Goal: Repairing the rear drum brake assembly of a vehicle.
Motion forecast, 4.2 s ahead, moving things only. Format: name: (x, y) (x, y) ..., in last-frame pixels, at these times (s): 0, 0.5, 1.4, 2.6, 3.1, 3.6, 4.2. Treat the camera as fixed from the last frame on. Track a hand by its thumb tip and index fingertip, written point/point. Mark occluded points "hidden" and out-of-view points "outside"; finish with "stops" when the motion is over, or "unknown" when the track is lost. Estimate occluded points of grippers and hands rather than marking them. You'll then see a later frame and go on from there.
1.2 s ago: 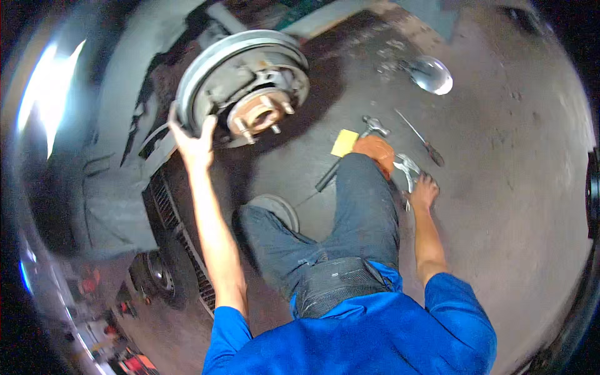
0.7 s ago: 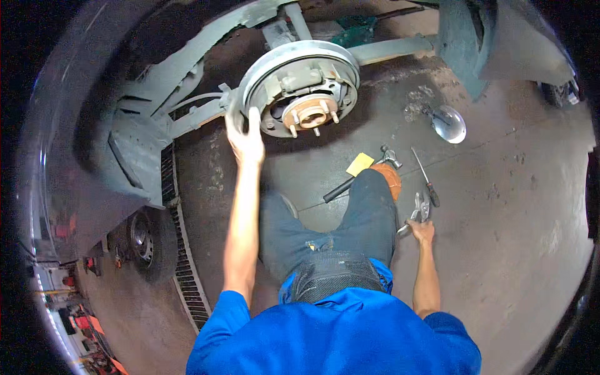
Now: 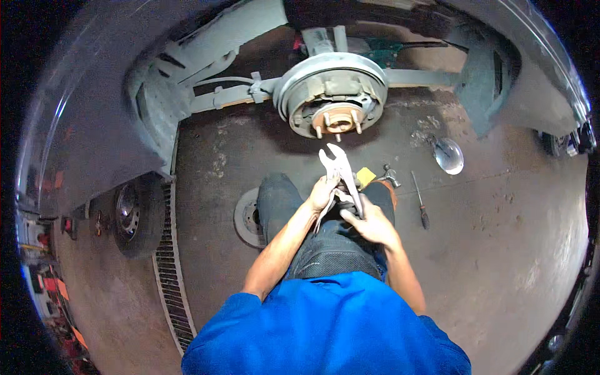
silver locking pliers: (340, 174) (304, 169) (317, 159) (320, 160) (321, 161) (322, 163) (316, 152)
left hand: (336, 171)/(353, 174) (293, 158)/(311, 159) (309, 149)/(327, 153) (313, 148)/(331, 153) (313, 150)/(330, 155) (335, 167)/(326, 154) (329, 161)/(319, 142)
right hand: (346, 212)/(353, 191) (340, 206)/(333, 212) (333, 219)/(339, 207) (331, 222)/(341, 204) (329, 220)/(338, 205) (323, 208)/(325, 200) (317, 198)/(318, 190)

